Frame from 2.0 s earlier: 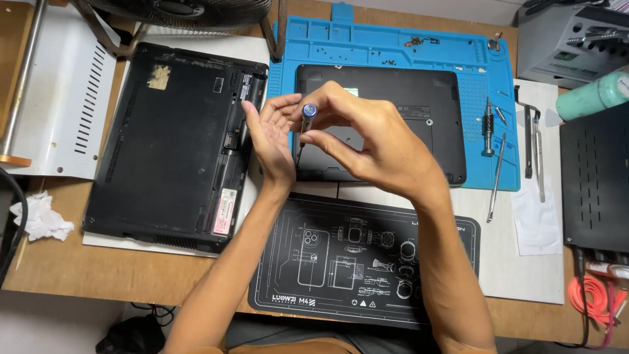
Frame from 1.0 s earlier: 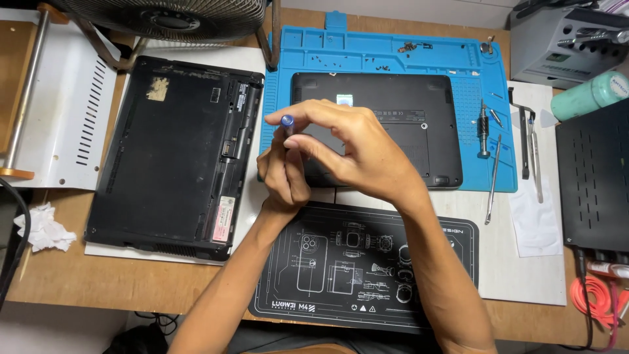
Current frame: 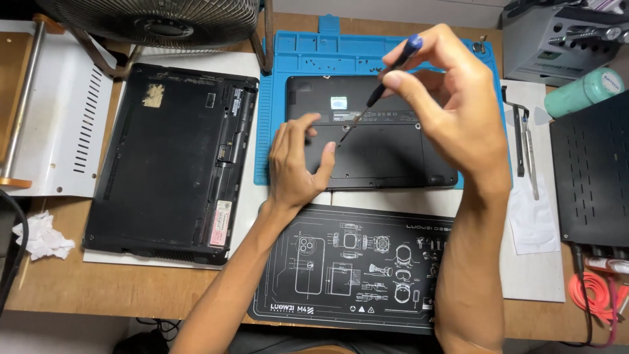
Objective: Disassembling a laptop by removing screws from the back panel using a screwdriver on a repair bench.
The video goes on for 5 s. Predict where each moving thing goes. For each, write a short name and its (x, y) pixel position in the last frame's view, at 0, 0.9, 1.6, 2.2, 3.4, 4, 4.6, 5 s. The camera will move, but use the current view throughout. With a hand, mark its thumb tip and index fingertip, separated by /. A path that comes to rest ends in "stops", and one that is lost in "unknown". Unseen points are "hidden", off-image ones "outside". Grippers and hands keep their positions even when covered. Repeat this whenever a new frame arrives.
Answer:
black screwdriver with blue cap: (377, 93) (383, 94) (377, 83) (356, 77) (297, 96) (289, 100) (283, 99) (287, 106)
left hand: (330, 143)/(319, 120) (325, 152)/(336, 143) (319, 133)/(327, 131) (307, 126)/(317, 126) (267, 122)/(285, 108) stops
right hand: (387, 72)/(401, 65) (394, 75)/(408, 70) (395, 63)/(396, 51) (366, 57)/(384, 56) (305, 83)/(291, 63) (289, 92)/(295, 65) (288, 92)/(283, 64) (282, 92)/(294, 71)

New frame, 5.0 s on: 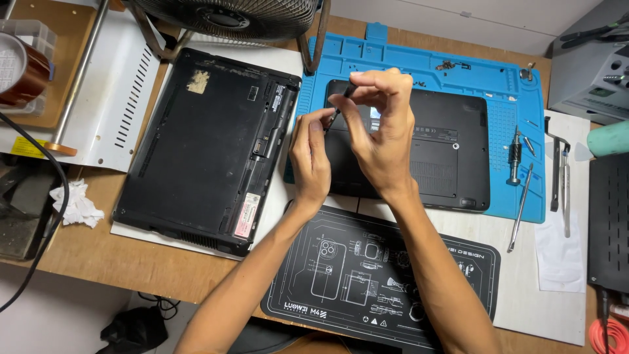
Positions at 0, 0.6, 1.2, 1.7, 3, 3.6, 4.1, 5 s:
black screwdriver with blue cap: (338, 110) (336, 114) (341, 112) (337, 107) (418, 104) (427, 97) (430, 95) (423, 118)
left hand: (314, 123)/(332, 112) (315, 125)/(334, 111) (319, 126)/(337, 112) (318, 122)/(339, 115) (361, 144)/(369, 140) (371, 151)/(368, 146) (368, 146)/(367, 145) (361, 138)/(367, 132)
right hand: (337, 97)/(358, 79) (334, 98)/(359, 82) (337, 96)/(364, 82) (342, 93)/(353, 71) (430, 78)/(441, 74) (445, 69)/(455, 61) (448, 67)/(458, 58) (431, 108)/(463, 94)

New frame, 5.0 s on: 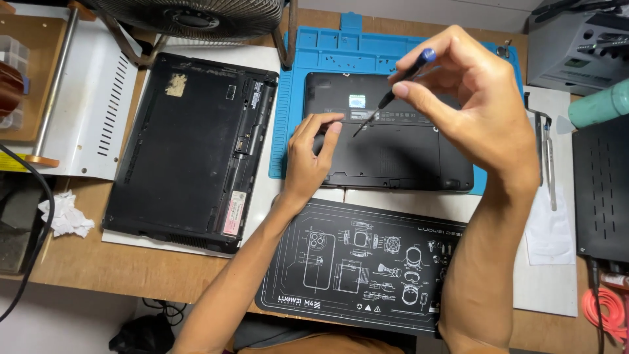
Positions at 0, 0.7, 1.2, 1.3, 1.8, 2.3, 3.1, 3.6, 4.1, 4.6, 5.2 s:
black screwdriver with blue cap: (387, 99) (380, 147) (382, 158) (382, 155) (387, 155) (384, 153) (383, 153) (385, 145) (409, 57) (400, 46) (407, 80)
left hand: (337, 127)/(343, 120) (348, 137)/(353, 131) (384, 166)/(374, 164) (378, 163)/(375, 163) (380, 167)/(377, 165) (379, 166)/(378, 163) (379, 165)/(374, 166) (378, 162)/(373, 159) (358, 147)/(359, 139) (356, 145)/(358, 139) (357, 142)/(346, 127)
right hand: (394, 89)/(422, 72) (384, 144)/(391, 135) (374, 140)/(419, 148) (373, 148)/(420, 152) (391, 140)/(433, 148) (384, 143)/(432, 150) (392, 149)/(406, 142) (395, 141)/(389, 136) (423, 57)/(422, 51) (417, 46)/(415, 39) (436, 62)/(429, 53)

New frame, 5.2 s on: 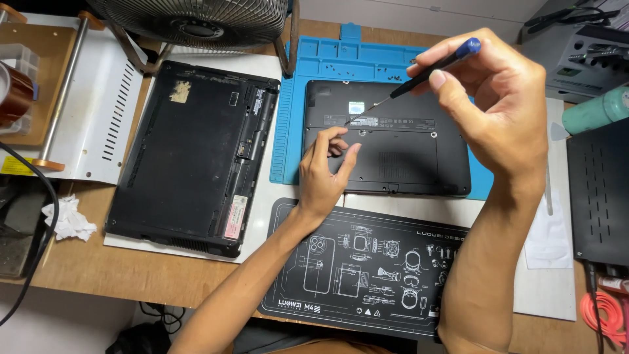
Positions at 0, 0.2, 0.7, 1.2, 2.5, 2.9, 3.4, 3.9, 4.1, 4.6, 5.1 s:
black screwdriver with blue cap: (405, 88) (407, 90) (404, 98) (397, 94) (380, 97) stops
left hand: (357, 148)/(346, 133) (354, 146)/(344, 140) (345, 143)/(350, 140) (343, 139)/(334, 114) (348, 141)/(350, 130) stops
right hand: (432, 70)/(426, 63) (434, 72)/(427, 64) (426, 81)/(418, 71) (411, 81)/(411, 70) (379, 83)/(378, 80) (377, 93)/(410, 85) (372, 98)/(409, 88) (373, 94)/(399, 84) (377, 88)/(376, 73) (374, 91)/(408, 86) (372, 90)/(400, 91)

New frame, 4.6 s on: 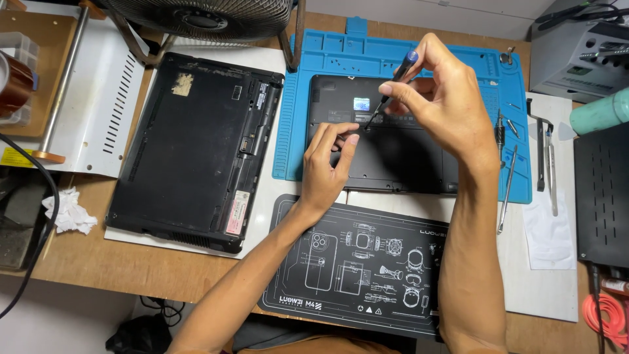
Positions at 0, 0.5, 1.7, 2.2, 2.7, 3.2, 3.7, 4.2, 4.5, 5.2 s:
black screwdriver with blue cap: (386, 96) (387, 95) (402, 59) (424, 48) (412, 80) (412, 80) (409, 75) (397, 78) stops
left hand: (353, 137)/(358, 129) (353, 137)/(358, 129) (351, 137)/(357, 129) (351, 137)/(356, 127) (346, 136)/(352, 131) (346, 137)/(351, 133) (328, 124)/(336, 131) stops
right hand: (382, 86)/(417, 80) (380, 84)/(408, 86) (407, 55)/(403, 51) (443, 37)/(445, 29) (425, 58)/(426, 48) (423, 59)/(426, 50) (423, 55)/(429, 46) (411, 60)/(416, 51) (413, 59)/(418, 50) (411, 60)/(416, 55)

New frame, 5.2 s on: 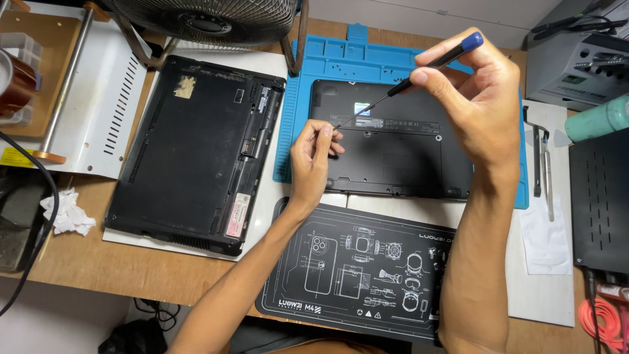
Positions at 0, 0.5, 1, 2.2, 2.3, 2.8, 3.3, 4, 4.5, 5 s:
black screwdriver with blue cap: (401, 87) (403, 81) (408, 75) (371, 24) (371, 25) (370, 27) (369, 24) (371, 24) (374, 22) (377, 20)
left hand: (326, 129)/(336, 137) (319, 127)/(328, 120) (364, 112)/(368, 104) (375, 37)/(375, 34) (375, 38)/(376, 34) (366, 36)/(385, 27) (364, 39)/(377, 42) (338, 44)/(355, 34) (333, 52)/(351, 40) (330, 52)/(348, 40)
right hand: (414, 68)/(420, 63) (415, 63)/(425, 53) (414, 59)/(424, 53) (457, 36)/(475, 17) (458, 36)/(473, 18) (409, 44)/(428, 13) outside outside outside outside

